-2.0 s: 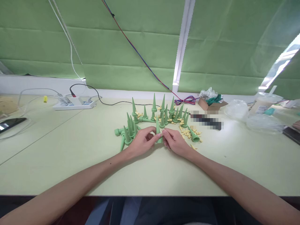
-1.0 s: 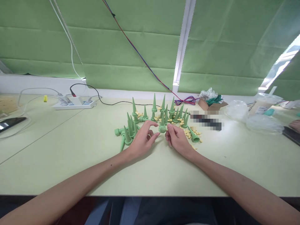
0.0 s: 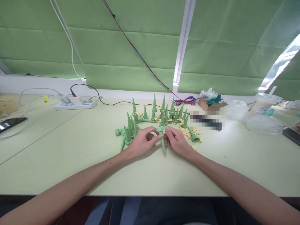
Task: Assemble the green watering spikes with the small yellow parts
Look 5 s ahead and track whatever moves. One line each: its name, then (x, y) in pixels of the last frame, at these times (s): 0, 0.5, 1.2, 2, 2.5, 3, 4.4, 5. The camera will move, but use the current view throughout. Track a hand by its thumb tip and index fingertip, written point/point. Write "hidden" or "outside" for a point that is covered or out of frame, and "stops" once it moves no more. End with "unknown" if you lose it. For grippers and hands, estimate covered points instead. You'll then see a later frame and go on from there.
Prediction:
green watering spike with yellow valve: (162, 137) (162, 134) (163, 137) (160, 132) (159, 133) (159, 134) (162, 127) (161, 135)
left hand: (163, 136)/(155, 140) (162, 138)/(159, 135) (159, 138)/(163, 137) (158, 128)/(156, 139) (160, 132)/(158, 140) (162, 136)/(156, 140) (160, 130)/(157, 136) (160, 131)/(158, 143)
right hand: (165, 128)/(167, 140) (166, 127)/(169, 143) (164, 129)/(169, 147) (165, 128)/(167, 138) (162, 131)/(166, 140) (163, 131)/(166, 142) (168, 125)/(168, 136) (165, 129)/(166, 139)

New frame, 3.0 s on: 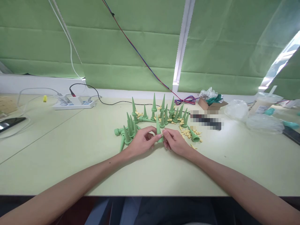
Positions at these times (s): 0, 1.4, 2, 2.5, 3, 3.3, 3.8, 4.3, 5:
green watering spike with yellow valve: (159, 133) (162, 127) (160, 134) (161, 136) (161, 136) (161, 134) (162, 134) (162, 136) (159, 133)
left hand: (162, 135)/(156, 139) (159, 130)/(157, 136) (160, 130)/(157, 142) (162, 134)/(158, 143) (163, 136)/(157, 143) (163, 137)/(155, 142) (161, 139)/(157, 144) (158, 137)/(162, 138) (158, 128)/(158, 139)
right hand: (162, 130)/(166, 142) (167, 125)/(168, 136) (164, 128)/(166, 138) (166, 128)/(168, 139) (166, 127)/(168, 141) (166, 126)/(169, 144) (165, 127)/(171, 144) (163, 128)/(169, 145) (164, 127)/(166, 139)

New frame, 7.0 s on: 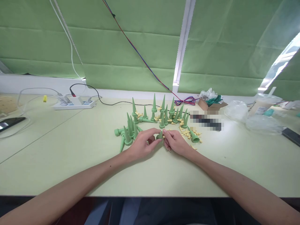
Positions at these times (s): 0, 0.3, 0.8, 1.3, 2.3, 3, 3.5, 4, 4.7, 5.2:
left hand: (161, 140)/(163, 136) (159, 137)/(163, 133) (161, 133)/(156, 144) (162, 135)/(158, 142) (161, 139)/(161, 139) (154, 140)/(163, 140) (154, 142)/(158, 140) (160, 133)/(156, 146) (161, 133)/(159, 140) (163, 134)/(159, 141)
right hand: (163, 130)/(168, 147) (164, 128)/(166, 141) (165, 128)/(166, 138) (165, 129)/(166, 139) (165, 128)/(169, 145) (162, 132)/(171, 151) (161, 132)/(170, 151) (161, 131)/(169, 148) (162, 131)/(169, 146) (162, 130)/(168, 145)

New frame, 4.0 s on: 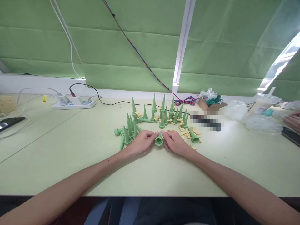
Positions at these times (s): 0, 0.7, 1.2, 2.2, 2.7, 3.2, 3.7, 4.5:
green watering spike with yellow valve: (159, 140) (159, 138) (159, 137) (160, 136) (161, 138) (163, 132) (160, 135) (161, 132)
left hand: (160, 133)/(156, 146) (161, 133)/(159, 140) (163, 134)/(159, 141) (161, 140)/(157, 144) (159, 141)/(163, 141) (159, 134)/(158, 132) (163, 135)/(155, 144) (162, 139)/(155, 141)
right hand: (161, 131)/(169, 148) (161, 130)/(169, 146) (162, 130)/(168, 144) (161, 130)/(170, 148) (161, 130)/(170, 149) (166, 124)/(168, 138) (164, 127)/(165, 139) (166, 126)/(167, 141)

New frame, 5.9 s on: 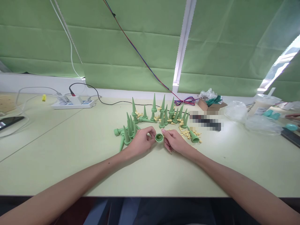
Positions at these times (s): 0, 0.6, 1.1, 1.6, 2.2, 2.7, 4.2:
left hand: (156, 140)/(155, 139) (161, 131)/(159, 146) (162, 134)/(157, 141) (162, 138)/(158, 139) (161, 137)/(160, 140) (162, 135)/(157, 141) (161, 132)/(158, 145)
right hand: (161, 130)/(169, 145) (161, 129)/(167, 143) (161, 130)/(167, 143) (161, 131)/(168, 144) (162, 128)/(168, 142) (161, 131)/(168, 144) (156, 144)/(163, 148)

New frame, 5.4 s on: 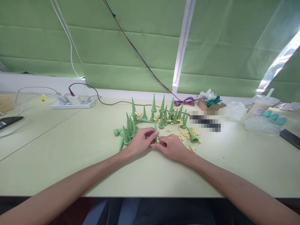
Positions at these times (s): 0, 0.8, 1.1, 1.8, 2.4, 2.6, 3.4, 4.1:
small yellow valve part: hidden hidden (168, 130) (166, 124) (159, 131) (159, 131) (159, 132) (162, 130)
small yellow pin: hidden (149, 131) (150, 130) (148, 132) (156, 131) (156, 130) (157, 132) (155, 129)
left hand: (161, 133)/(155, 141) (157, 130)/(153, 135) (157, 130)/(155, 133) (157, 129)/(155, 135) (158, 131)/(156, 137) (158, 130)/(156, 138) (158, 130)/(153, 139) (157, 129)/(154, 134)
right hand: (152, 145)/(166, 149) (169, 129)/(167, 129) (171, 131)/(168, 131) (168, 127)/(164, 126) (162, 132)/(158, 133) (162, 132)/(157, 133) (161, 133)/(159, 134) (164, 129)/(162, 131)

